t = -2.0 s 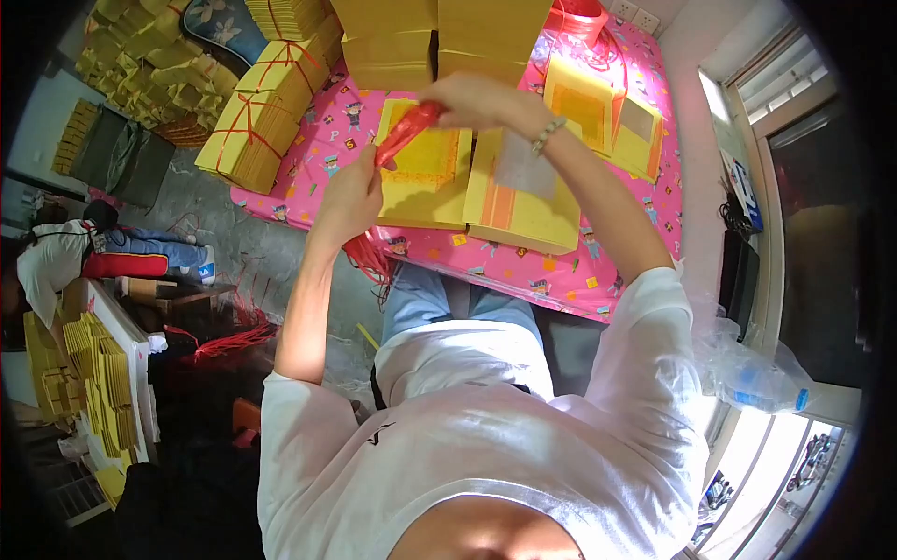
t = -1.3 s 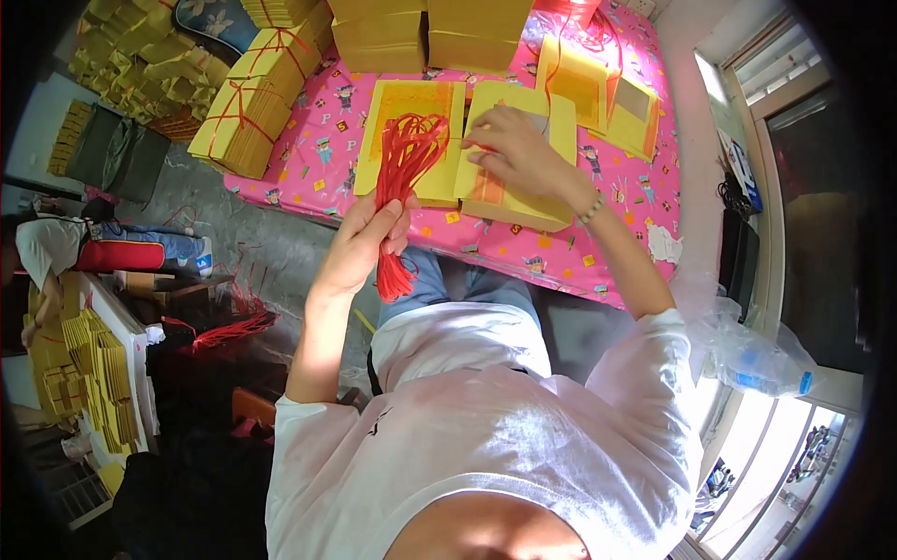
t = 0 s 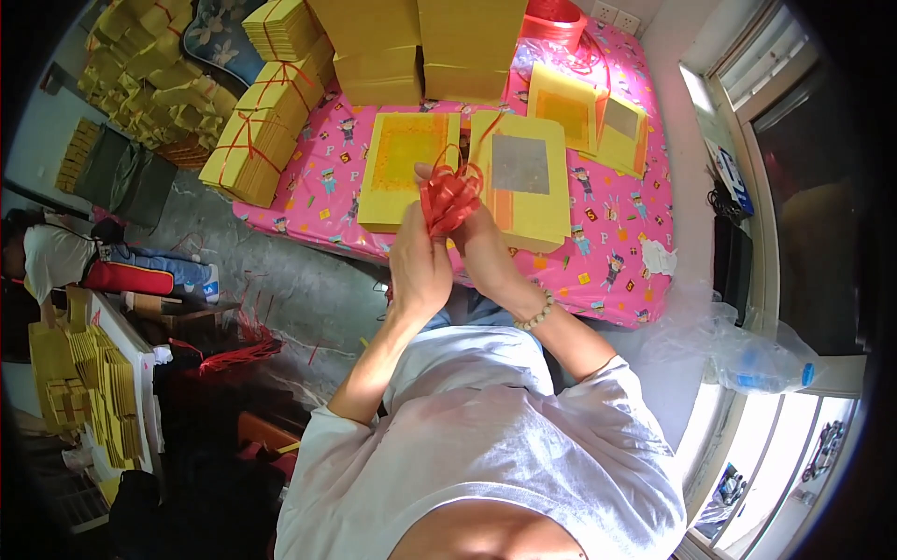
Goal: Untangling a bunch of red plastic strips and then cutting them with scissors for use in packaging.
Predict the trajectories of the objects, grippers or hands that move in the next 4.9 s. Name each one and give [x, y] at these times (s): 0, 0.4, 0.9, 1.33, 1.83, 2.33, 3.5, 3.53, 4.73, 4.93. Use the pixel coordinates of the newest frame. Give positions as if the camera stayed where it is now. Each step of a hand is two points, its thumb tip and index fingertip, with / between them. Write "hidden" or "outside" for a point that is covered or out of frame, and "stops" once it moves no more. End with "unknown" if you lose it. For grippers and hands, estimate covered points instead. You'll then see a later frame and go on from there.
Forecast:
bunch of red plastic strips: [448, 204] [260, 245] [324, 323] [388, 319] [425, 298] [414, 278] [536, 237] [530, 238] [468, 189] [480, 176]
left hand: [436, 231]/[437, 190] [244, 225]/[271, 244] [168, 287]/[177, 298] [278, 290]/[254, 284] [386, 300]/[393, 283] [339, 318]/[322, 273] [449, 288]/[446, 249] [438, 287]/[437, 254] [453, 224]/[453, 207] [474, 219]/[470, 199]
right hand: [456, 188]/[421, 177] [402, 294]/[379, 337] [464, 348]/[472, 337] [469, 312]/[490, 310] [456, 310]/[469, 307] [497, 280]/[483, 254] [490, 260]/[484, 249] [497, 256]/[493, 246] [528, 169]/[515, 154] [507, 163]/[482, 160]

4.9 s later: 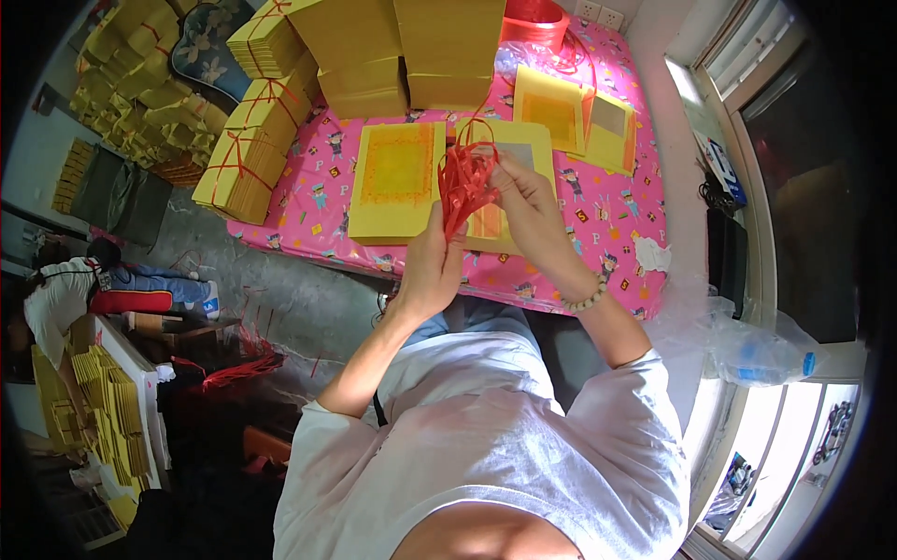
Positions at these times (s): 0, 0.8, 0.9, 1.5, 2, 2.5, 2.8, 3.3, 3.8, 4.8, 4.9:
bunch of red plastic strips: [462, 185] [397, 210] [355, 205] [195, 323] [264, 293] [361, 323] [425, 327] [460, 307] [485, 324] [473, 289] [472, 284]
left hand: [459, 228]/[455, 207] [438, 230]/[454, 242] [398, 221]/[421, 244] [193, 322]/[231, 333] [167, 244]/[195, 269] [159, 301]/[170, 314] [358, 312]/[327, 267] [384, 314]/[393, 299] [479, 327]/[488, 272] [424, 312]/[430, 291] [409, 311]/[414, 293]
right hand: [488, 170]/[464, 168] [490, 196]/[442, 189] [454, 232]/[423, 224] [451, 334]/[449, 324] [405, 347]/[400, 368] [541, 306]/[550, 320] [478, 318]/[495, 329] [524, 302]/[535, 305] [502, 325]/[512, 309] [538, 283]/[530, 271] [551, 279]/[542, 267]

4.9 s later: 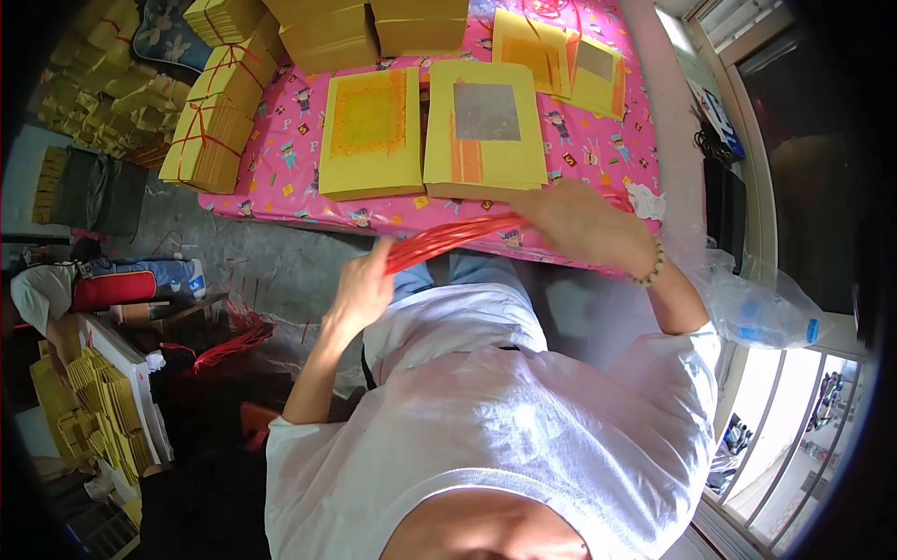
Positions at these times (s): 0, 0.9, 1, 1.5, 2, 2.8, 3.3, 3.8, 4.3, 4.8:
bunch of red plastic strips: [455, 234] [466, 203] [458, 181] [460, 160] [263, 178] [220, 258] [206, 285] [252, 272] [206, 307] [272, 300]
left hand: [390, 267]/[394, 247] [437, 235]/[440, 209] [429, 228]/[437, 197] [464, 206]/[469, 175] [304, 161]/[339, 187] [131, 223]/[145, 242] [99, 285]/[110, 298] [177, 249]/[204, 257] [126, 298]/[145, 297] [149, 311]/[159, 316]
right hand: [541, 227]/[531, 213] [542, 180]/[530, 152] [538, 155]/[534, 133] [487, 126]/[461, 116] [424, 197]/[388, 210] [355, 266]/[364, 267] [335, 222]/[336, 217] [326, 222]/[308, 216] [329, 232]/[328, 237] [452, 246]/[474, 240]

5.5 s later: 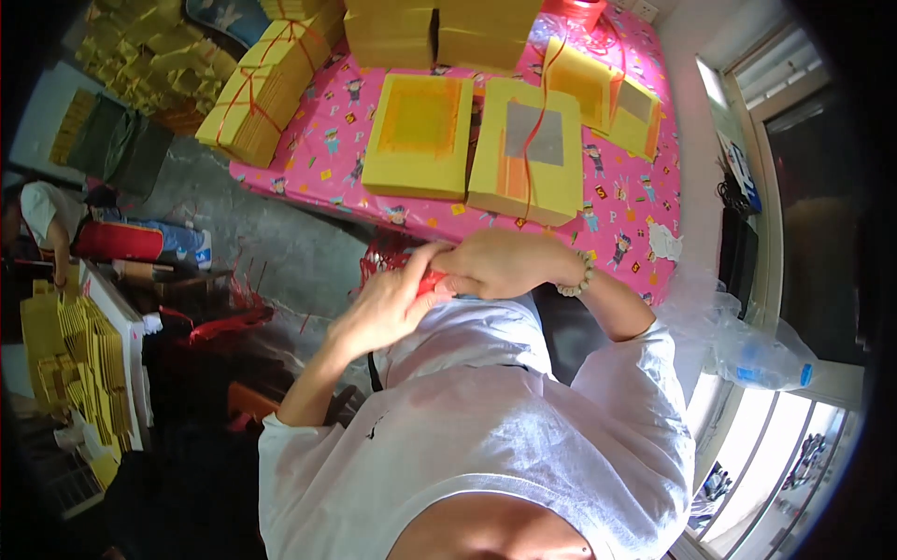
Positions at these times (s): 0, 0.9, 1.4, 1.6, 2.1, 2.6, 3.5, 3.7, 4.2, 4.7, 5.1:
bunch of red plastic strips: [425, 277] [455, 265] [462, 252] [469, 256] [469, 261] [475, 259] [472, 187] [487, 206] [266, 208] [337, 288] [396, 300]
left hand: [445, 293]/[441, 247] [449, 294]/[440, 201] [370, 290]/[368, 269] [453, 296]/[439, 225] [419, 297]/[418, 274] [467, 276]/[471, 264] [482, 226]/[486, 214] [474, 231]/[479, 207] [292, 193]/[318, 221] [145, 262]/[157, 278] [301, 269]/[273, 257]
right hand: [446, 289]/[458, 277] [482, 271]/[479, 254] [535, 241]/[531, 229] [498, 254]/[494, 244] [530, 252]/[527, 243] [503, 254]/[505, 235] [503, 156]/[480, 148] [507, 152]/[486, 143] [410, 279]/[390, 315] [513, 267]/[535, 304] [491, 266]/[521, 290]

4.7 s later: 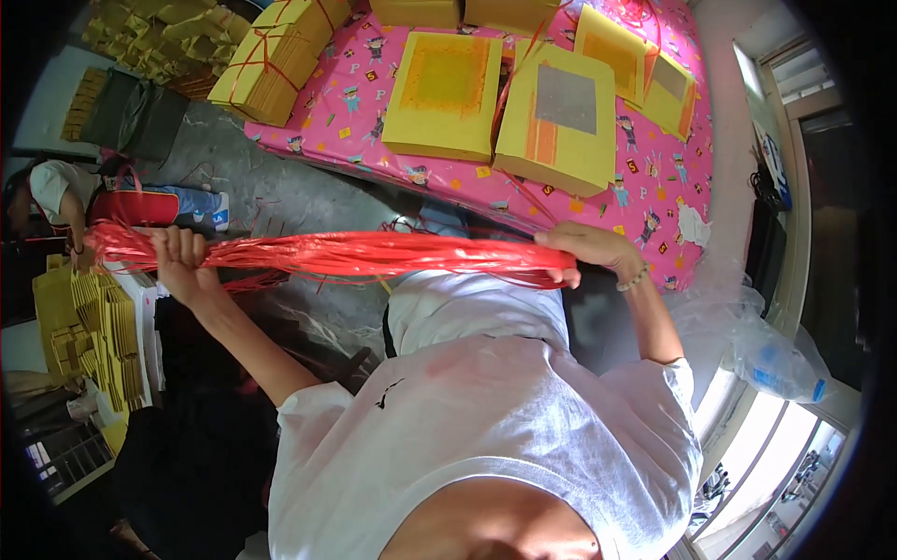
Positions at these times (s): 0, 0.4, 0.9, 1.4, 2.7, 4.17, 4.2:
bunch of red plastic strips: [350, 253] [413, 266] [442, 263] [335, 266] [379, 248] [467, 170] [469, 169]
left hand: [152, 232]/[164, 248] [316, 232]/[287, 219] [443, 271]/[444, 256] [272, 282]/[275, 259] [398, 261]/[377, 204] [398, 208]/[397, 179] [391, 204]/[394, 181]
right hand: [538, 237]/[559, 277] [516, 234]/[546, 262] [462, 276]/[492, 285] [412, 269]/[421, 259] [412, 241]/[403, 227] [423, 189]/[420, 175] [420, 188]/[418, 173]

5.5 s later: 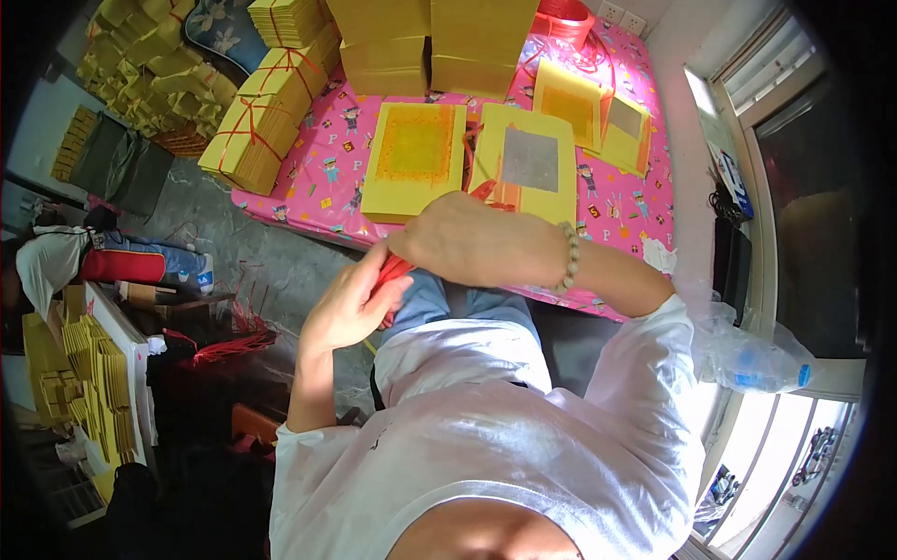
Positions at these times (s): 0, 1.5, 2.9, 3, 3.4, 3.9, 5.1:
bunch of red plastic strips: [399, 266] [393, 213] [377, 222] [376, 218] [337, 201] [291, 295] [318, 225]
left hand: [406, 282]/[405, 256] [396, 223]/[406, 217] [381, 212]/[400, 217] [384, 209]/[401, 214] [342, 190]/[374, 202] [145, 231]/[158, 232] [366, 299]/[342, 235]
right hand: [425, 259]/[422, 244] [479, 99]/[472, 100] [443, 281]/[425, 250] [439, 283]/[421, 256] [405, 283]/[370, 289] [438, 330]/[441, 325] [297, 214]/[310, 234]

